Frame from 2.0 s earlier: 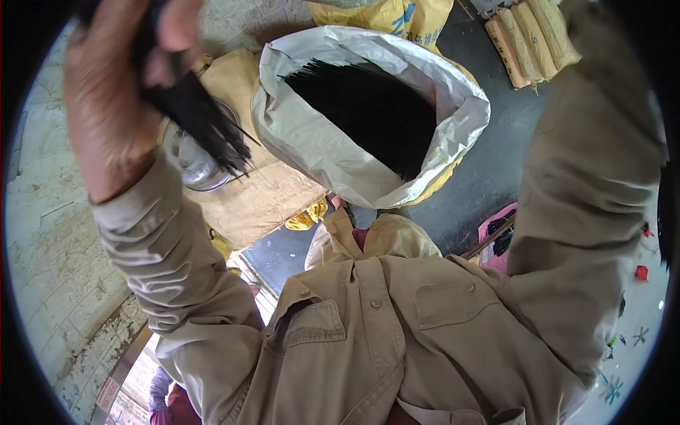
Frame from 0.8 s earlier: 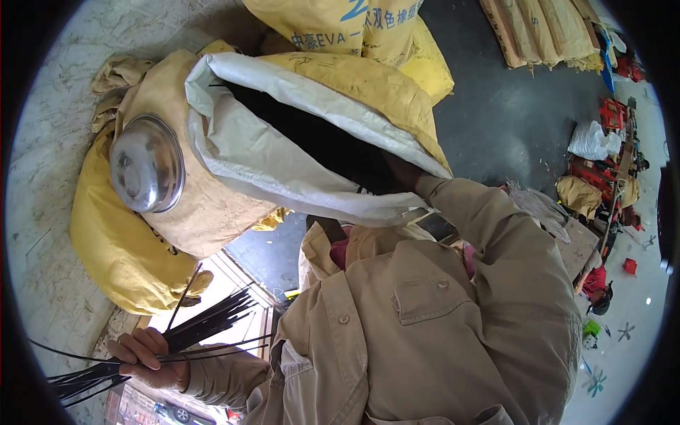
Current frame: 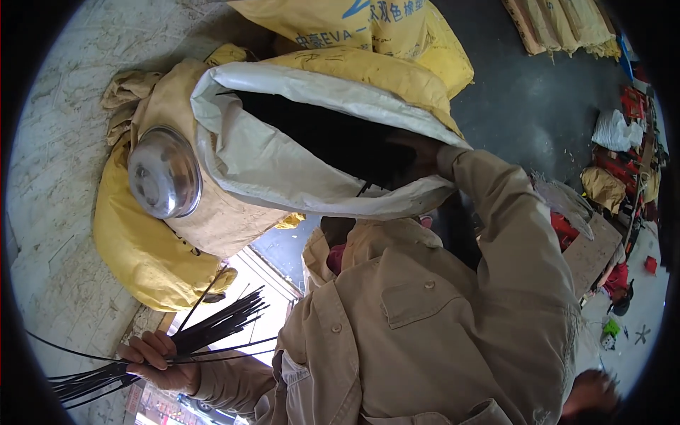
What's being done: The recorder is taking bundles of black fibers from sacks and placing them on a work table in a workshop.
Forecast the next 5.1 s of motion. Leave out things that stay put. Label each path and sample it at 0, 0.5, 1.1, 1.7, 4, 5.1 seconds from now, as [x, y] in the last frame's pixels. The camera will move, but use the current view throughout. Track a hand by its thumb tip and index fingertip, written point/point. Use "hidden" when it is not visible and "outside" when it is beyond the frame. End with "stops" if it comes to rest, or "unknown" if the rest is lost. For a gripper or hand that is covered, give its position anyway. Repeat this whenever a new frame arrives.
bundle of black fiber rods: [159, 353] [158, 335] [167, 304] [181, 325] [156, 322] [121, 367]
left hand: [124, 365]/[141, 361] [113, 348]/[131, 344] [122, 306]/[142, 307] [142, 333]/[161, 328] [160, 303]/[179, 303] [119, 360]/[114, 336]
right hand: [397, 163]/[384, 140] [398, 162]/[377, 135] [368, 133]/[374, 102] [377, 165]/[371, 139] [383, 148]/[381, 125] unknown

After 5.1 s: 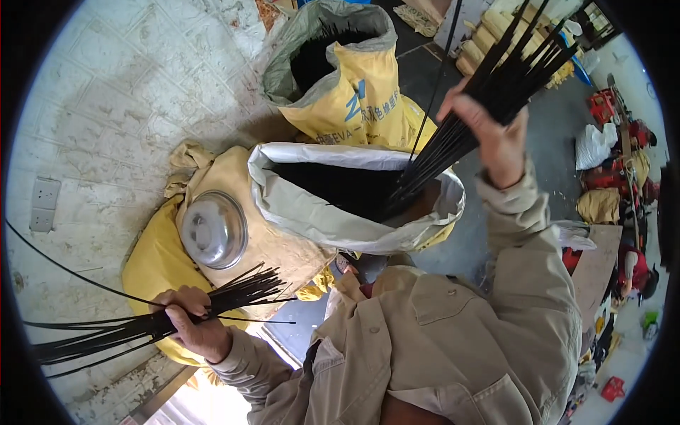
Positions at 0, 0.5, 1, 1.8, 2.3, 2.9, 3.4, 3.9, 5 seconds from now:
bundle of black fiber rods: [161, 321] [148, 97] [634, 325] [479, 359] [427, 348] [417, 340] [415, 337] [418, 334] [411, 335]
bundle of black fiber rods: [487, 106] hidden hidden [489, 360] [434, 353] [421, 343] [419, 339] [421, 336] [412, 336]
left hand: [166, 309]/[169, 294] outside unknown

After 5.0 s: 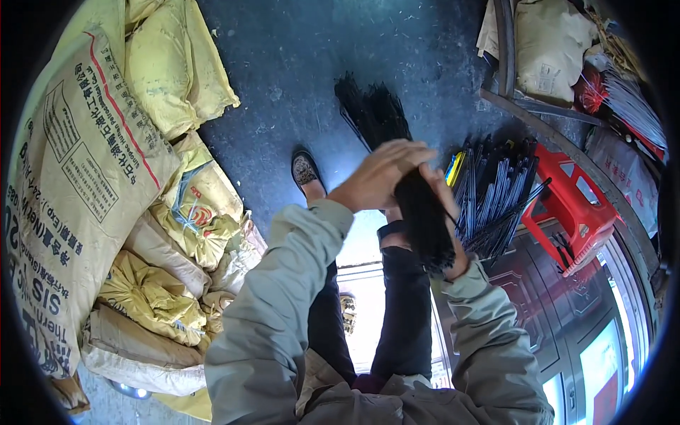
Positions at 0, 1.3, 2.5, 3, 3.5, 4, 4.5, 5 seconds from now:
bundle of black fiber rods: [406, 175] [495, 332] hidden hidden hidden hidden hidden hidden
bundle of black fiber rods: [412, 175] [499, 333] hidden hidden hidden hidden hidden hidden
left hand: [414, 193]/[434, 156] [479, 333]/[499, 312] unknown
right hand: [391, 229]/[425, 173] [471, 400]/[512, 384] unknown

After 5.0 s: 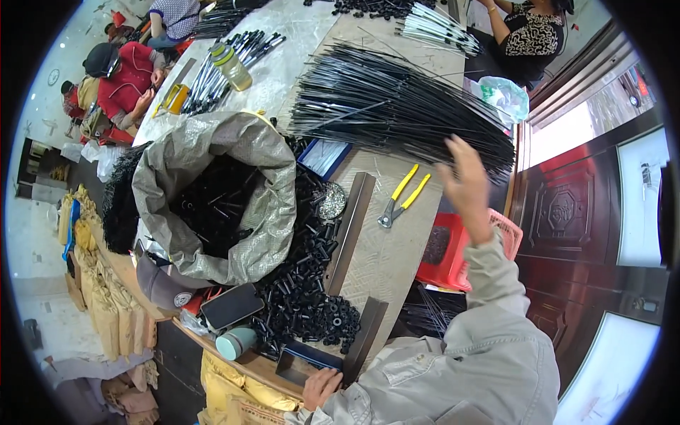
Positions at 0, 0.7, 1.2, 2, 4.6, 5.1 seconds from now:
left hand: [340, 387]/[339, 375] [334, 383]/[334, 373] [321, 399]/[312, 387] [326, 400]/[316, 386] [331, 367]/[327, 366] [319, 379]/[318, 381]
right hand: [440, 164]/[447, 141] [360, 136]/[346, 110] [432, 68]/[435, 71] [459, 76]/[460, 77] [418, 73]/[422, 70] [441, 97]/[441, 93]

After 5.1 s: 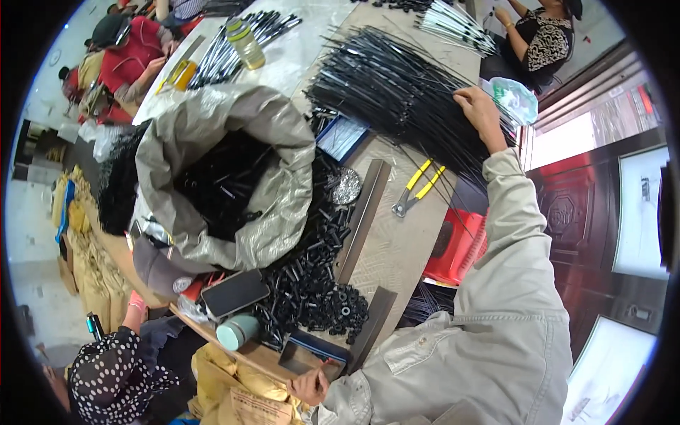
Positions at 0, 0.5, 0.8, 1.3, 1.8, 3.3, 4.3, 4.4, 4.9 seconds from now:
pale green thermos cup: [245, 327] [245, 327] [245, 327] [245, 327] [245, 327] [238, 327] outside outside outside
pale green thermos lid: [228, 336] [228, 336] [228, 336] [228, 336] [228, 336] [228, 335] outside outside outside
left hand: [319, 371]/[319, 373] [317, 374]/[317, 374] [319, 377]/[317, 376] [318, 376]/[317, 375] [317, 373]/[316, 373] [325, 356]/[323, 359] outside outside outside
right hand: [457, 98]/[457, 94] [464, 98]/[466, 93] [406, 169]/[413, 121] [411, 140]/[401, 108] [359, 120]/[360, 111] [245, 327]/[215, 318] outside outside outside

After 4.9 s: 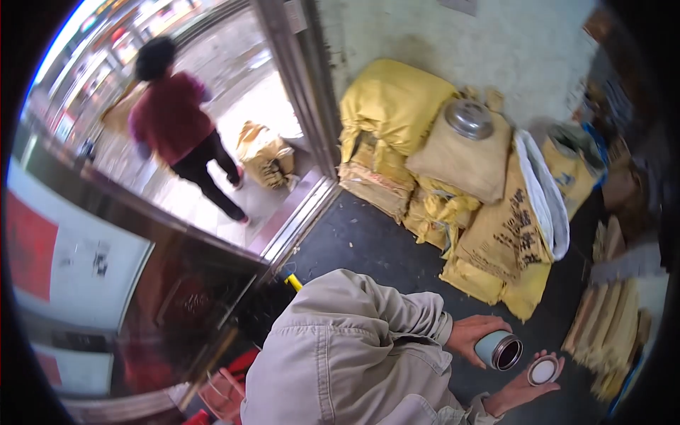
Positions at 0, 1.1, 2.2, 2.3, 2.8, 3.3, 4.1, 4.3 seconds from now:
pale green thermos cup: [496, 348] [527, 336] [550, 421] outside [526, 406] outside outside outside
left hand: [480, 367]/[510, 332] [525, 345]/[563, 275] [557, 418]/[579, 420] [560, 418]/[579, 422] [542, 390]/[579, 384] [531, 424]/[562, 421] outside [559, 424]/[585, 421]
right hand: [558, 385]/[560, 357] [504, 355]/[491, 339] [470, 399]/[465, 382] [469, 400]/[464, 382] [464, 394]/[458, 378] [463, 396]/[457, 376] [455, 410]/[451, 388] [450, 419]/[449, 394]

